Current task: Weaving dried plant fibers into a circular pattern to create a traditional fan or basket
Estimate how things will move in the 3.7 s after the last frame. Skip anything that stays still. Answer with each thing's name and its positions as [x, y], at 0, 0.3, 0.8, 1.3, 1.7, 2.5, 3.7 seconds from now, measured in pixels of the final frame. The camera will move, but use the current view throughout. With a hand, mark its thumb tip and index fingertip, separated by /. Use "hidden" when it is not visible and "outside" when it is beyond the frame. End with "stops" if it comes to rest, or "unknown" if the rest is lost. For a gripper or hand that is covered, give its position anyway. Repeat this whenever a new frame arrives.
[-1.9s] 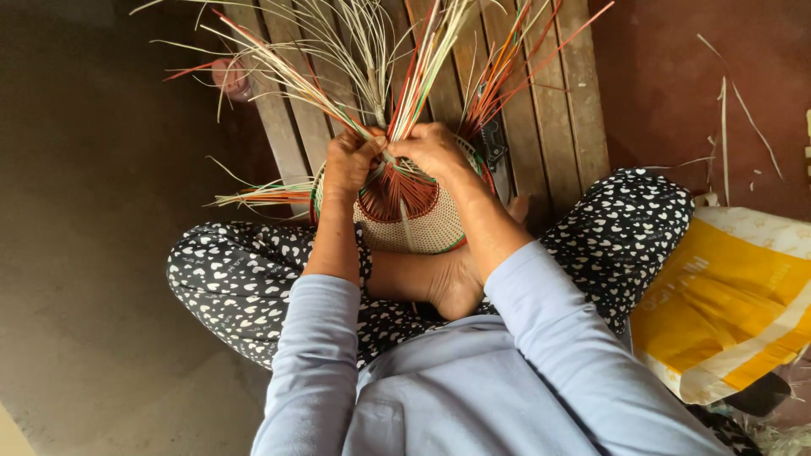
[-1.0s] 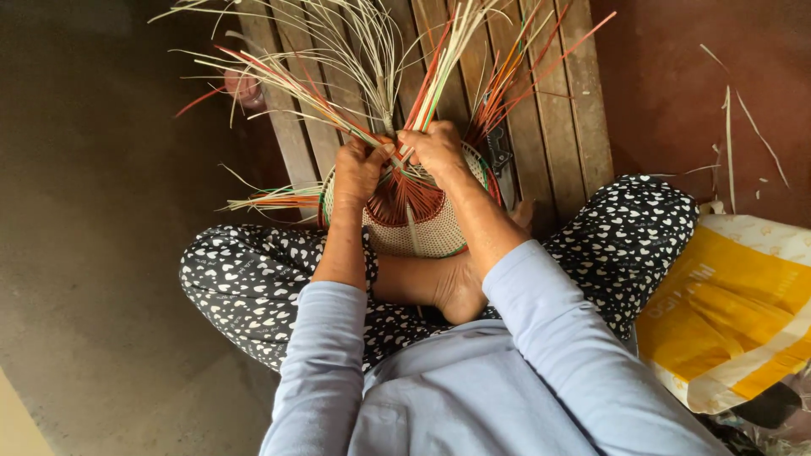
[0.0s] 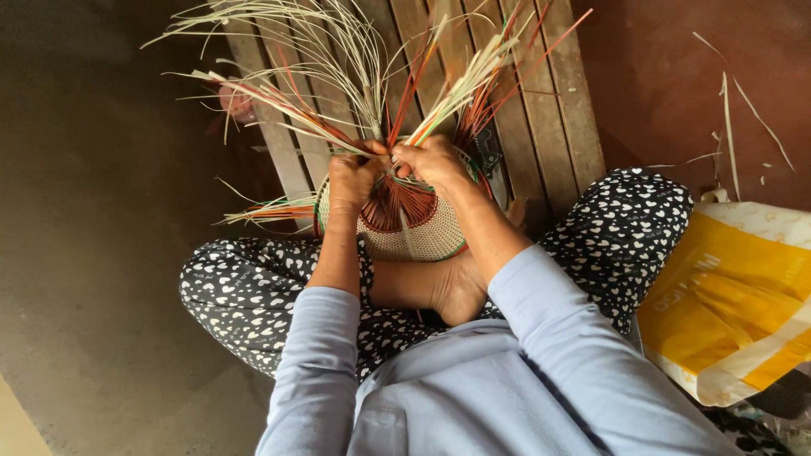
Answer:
left hand: [390, 157]/[387, 149] [398, 157]/[389, 158] [391, 158]/[390, 152] [395, 157]/[389, 153] [393, 156]/[382, 165] [375, 140]/[372, 152] [365, 153]/[355, 141]
right hand: [395, 149]/[397, 154] [389, 139]/[393, 140] [398, 156]/[399, 149] [379, 138]/[379, 138] [389, 160]/[389, 156] [380, 155]/[385, 152] [382, 165]/[385, 161]

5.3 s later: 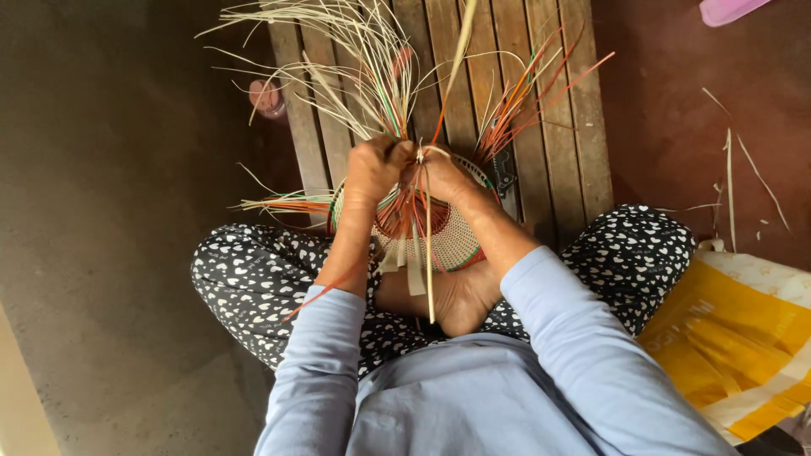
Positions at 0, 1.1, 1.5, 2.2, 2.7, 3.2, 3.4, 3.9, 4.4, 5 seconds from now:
left hand: [410, 147]/[403, 153] [402, 179]/[404, 172] [406, 170]/[402, 169] [407, 171]/[404, 171] [406, 167]/[404, 160] [406, 173]/[399, 156] [412, 166]/[406, 162] [385, 126]/[396, 131] [415, 166]/[406, 151] [417, 165]/[405, 166]
right hand: [392, 167]/[398, 166] [408, 160]/[411, 155] [404, 168]/[407, 160] [403, 159]/[404, 151] [406, 159]/[406, 151] [406, 155]/[408, 151] [407, 156]/[406, 152] [405, 164]/[404, 164] [406, 157]/[405, 152] [404, 149]/[411, 159]

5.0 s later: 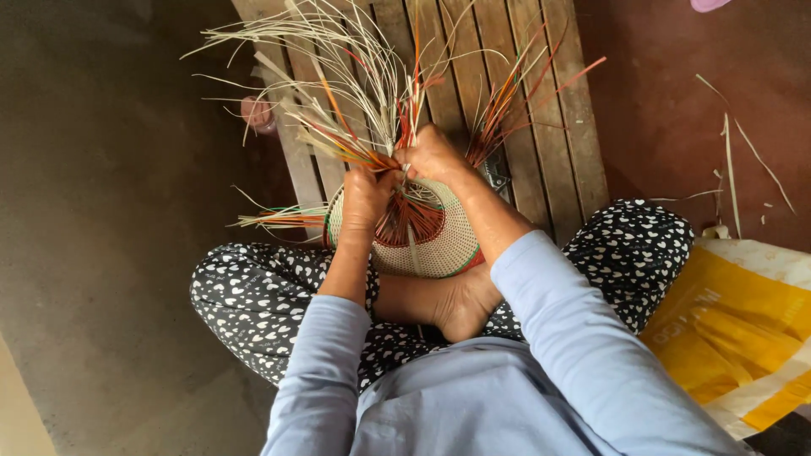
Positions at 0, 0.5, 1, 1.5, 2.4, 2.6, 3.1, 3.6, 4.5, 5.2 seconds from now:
left hand: [407, 171]/[395, 173] [402, 171]/[396, 162] [407, 175]/[405, 170] [402, 171]/[400, 166] [406, 166]/[398, 163] [400, 163]/[395, 163] [384, 158]/[380, 158] [385, 149]/[378, 158] [388, 170]/[385, 163] [388, 169]/[387, 169]
right hand: [393, 156]/[401, 165] [405, 163]/[405, 163] [399, 158]/[411, 170] [403, 177]/[402, 180] [408, 170]/[399, 161] [397, 175]/[396, 175] [387, 168]/[393, 169] [389, 168]/[388, 161] [399, 172]/[398, 173] [389, 175]/[391, 167]

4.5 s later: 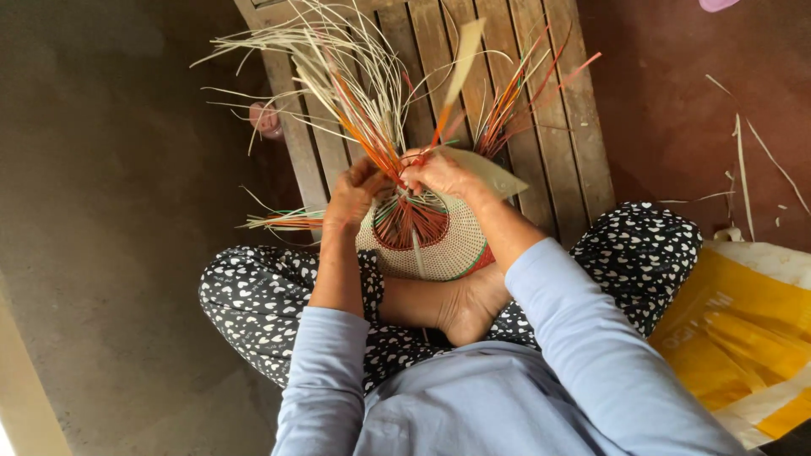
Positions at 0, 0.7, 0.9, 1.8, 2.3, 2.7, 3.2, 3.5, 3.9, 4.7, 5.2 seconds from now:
left hand: [392, 170]/[389, 163] [392, 169]/[391, 169] [390, 171]/[387, 167] [395, 155]/[396, 156] [402, 179]/[398, 174] [396, 181]/[392, 177] [394, 177]/[392, 177] [398, 177]/[395, 179] [399, 178]/[392, 175] [397, 138]/[392, 141] [392, 178]/[380, 156]
right hand: [403, 172]/[402, 172] [393, 174]/[395, 167] [392, 165]/[393, 162] [407, 150]/[402, 157] [401, 163]/[405, 160] [399, 167]/[403, 159] [398, 167]/[403, 158] [399, 169]/[402, 159] [398, 170]/[398, 162] [390, 173]/[388, 171] [393, 167]/[390, 163]

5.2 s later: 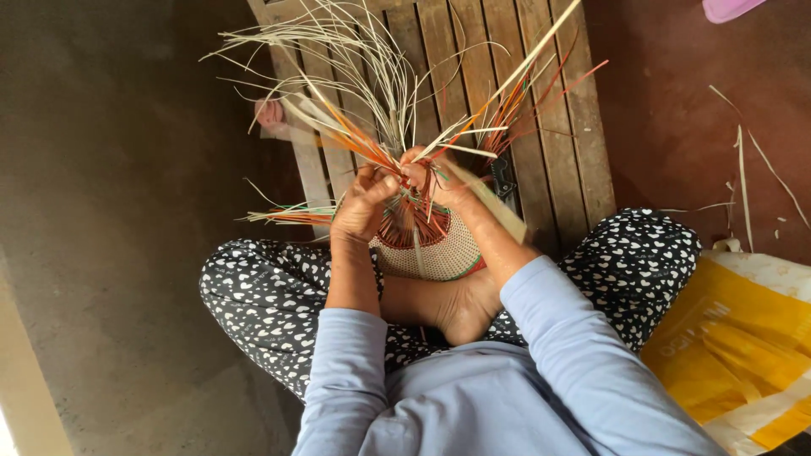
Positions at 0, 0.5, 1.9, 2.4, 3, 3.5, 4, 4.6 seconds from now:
left hand: [397, 177]/[386, 155] [411, 175]/[403, 164] stops
right hand: [398, 167]/[395, 163] [398, 168]/[395, 166] [414, 187]/[417, 184] [412, 177]/[413, 182] [401, 178]/[408, 177] [409, 168]/[415, 168] [407, 182]/[410, 178] [407, 171]/[408, 170]

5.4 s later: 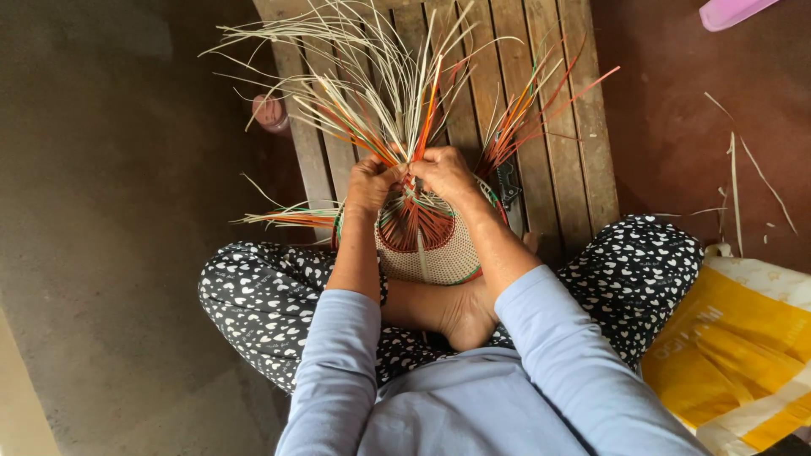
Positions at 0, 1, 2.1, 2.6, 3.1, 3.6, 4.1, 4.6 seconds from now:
left hand: [409, 166]/[402, 158] [403, 159]/[402, 159] [416, 165]/[418, 154] [413, 171]/[413, 169] [409, 164]/[410, 163] [423, 165]/[413, 156] [407, 159]/[404, 156] [399, 153]/[397, 159]
right hand: [409, 167]/[412, 172] [405, 145]/[414, 149] [416, 151]/[418, 157] [410, 186]/[417, 179] [415, 170]/[415, 174] [405, 159]/[401, 162] [410, 176]/[407, 178] [412, 158]/[413, 157]

